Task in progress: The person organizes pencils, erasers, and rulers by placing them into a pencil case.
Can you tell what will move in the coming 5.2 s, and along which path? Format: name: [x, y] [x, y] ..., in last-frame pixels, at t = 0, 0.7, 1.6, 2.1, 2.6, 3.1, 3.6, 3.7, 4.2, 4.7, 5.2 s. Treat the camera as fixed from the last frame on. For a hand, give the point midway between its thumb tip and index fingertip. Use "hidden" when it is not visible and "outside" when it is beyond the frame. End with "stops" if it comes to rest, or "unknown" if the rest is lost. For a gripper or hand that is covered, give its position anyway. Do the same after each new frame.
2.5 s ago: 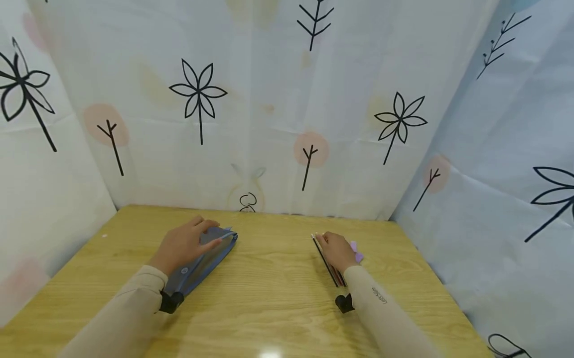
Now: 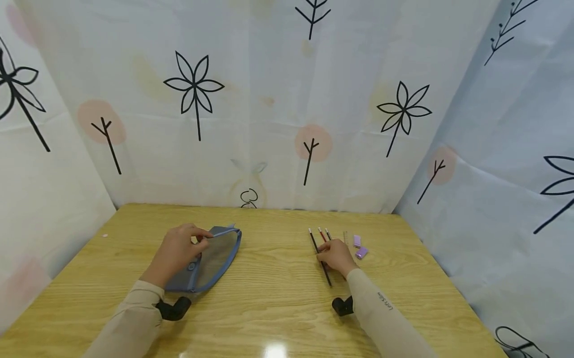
blue mesh pencil case: [206, 261] [211, 263] [218, 264] [220, 262] [223, 264] [225, 266] [229, 267] [229, 267] [232, 269] stops
black striped pencil: [320, 258] [314, 257] [301, 263] [292, 266] [278, 269] [264, 271] [256, 268] [255, 267] [251, 267] [248, 269] [244, 268]
left hand: [206, 241] [211, 243] [217, 243] [220, 241] [223, 241] [225, 242] [231, 244] [232, 245] [236, 247] [239, 250] [241, 251]
right hand: [316, 255] [312, 254] [300, 259] [290, 263] [274, 266] [259, 272] [252, 266] [251, 265] [249, 262] [247, 262] [242, 266]

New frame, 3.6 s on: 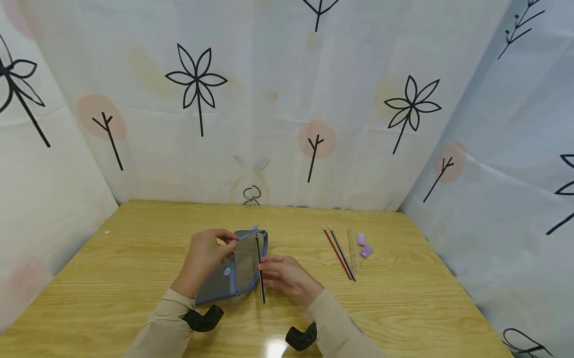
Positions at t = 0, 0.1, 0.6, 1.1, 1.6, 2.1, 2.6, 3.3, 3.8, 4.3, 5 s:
black striped pencil: [260, 267] [259, 267] [254, 266] [252, 268] [247, 267] hidden hidden hidden hidden hidden hidden
left hand: [234, 243] [235, 244] [240, 246] [243, 248] [245, 249] [245, 251] [245, 250] [243, 250] [240, 246] stops
right hand: [256, 265] [255, 264] [252, 261] [251, 261] [245, 265] [242, 265] [241, 265] [241, 265] [258, 248] [316, 239] [334, 248]

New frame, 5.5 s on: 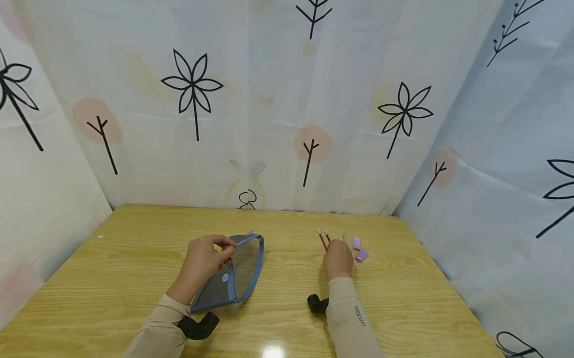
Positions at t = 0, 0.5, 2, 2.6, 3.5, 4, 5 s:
red pencil: [324, 244] [321, 250] [299, 252] [284, 258] [268, 264] [267, 273] [262, 276]
right hand: [329, 254] [320, 255] [302, 246] [289, 252] [271, 256] [269, 268] [261, 271]

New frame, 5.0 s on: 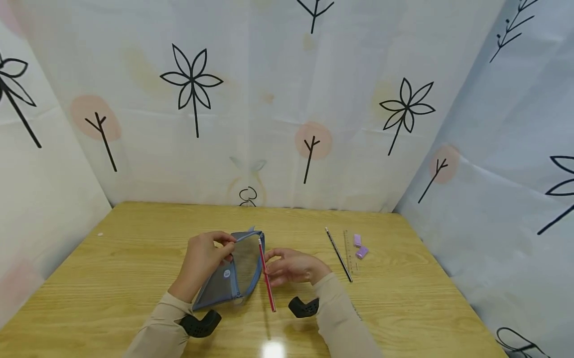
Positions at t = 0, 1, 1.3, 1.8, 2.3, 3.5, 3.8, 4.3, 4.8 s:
red pencil: [266, 274] [249, 266] [247, 266] [246, 264] [242, 264] hidden hidden hidden hidden
right hand: [262, 269] [248, 256] [245, 256] [244, 252] [240, 255] [236, 264] [239, 258] [265, 246] [315, 242]

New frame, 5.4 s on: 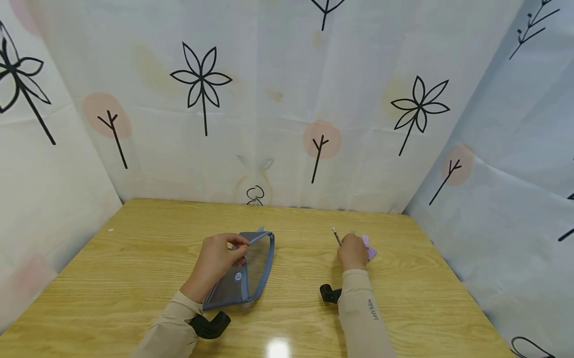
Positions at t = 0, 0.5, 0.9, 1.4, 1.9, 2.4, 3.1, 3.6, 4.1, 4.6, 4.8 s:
black striped pencil: [339, 242] [338, 241] [337, 244] [334, 250] [324, 258] [309, 257] [296, 263] [289, 264] [285, 269] [285, 275] [286, 275]
right hand: [343, 249] [342, 250] [340, 251] [333, 255] [321, 251] [308, 250] [293, 256] [286, 259] [282, 265] [281, 270] [282, 271]

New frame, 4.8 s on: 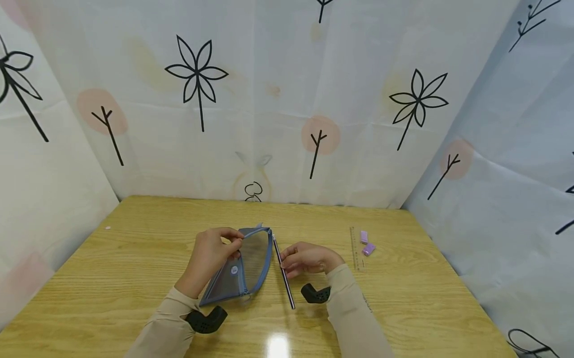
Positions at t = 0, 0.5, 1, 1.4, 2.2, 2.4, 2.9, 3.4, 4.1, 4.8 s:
black striped pencil: [283, 272] [278, 272] [272, 267] [267, 266] [261, 264] [260, 264] [255, 263] hidden hidden hidden
left hand: [240, 242] [242, 242] [243, 243] [244, 243] [248, 248] stops
right hand: [280, 267] [275, 266] [271, 262] [266, 262] [261, 258] [258, 258] [252, 260] [249, 260] [248, 257] [309, 234]

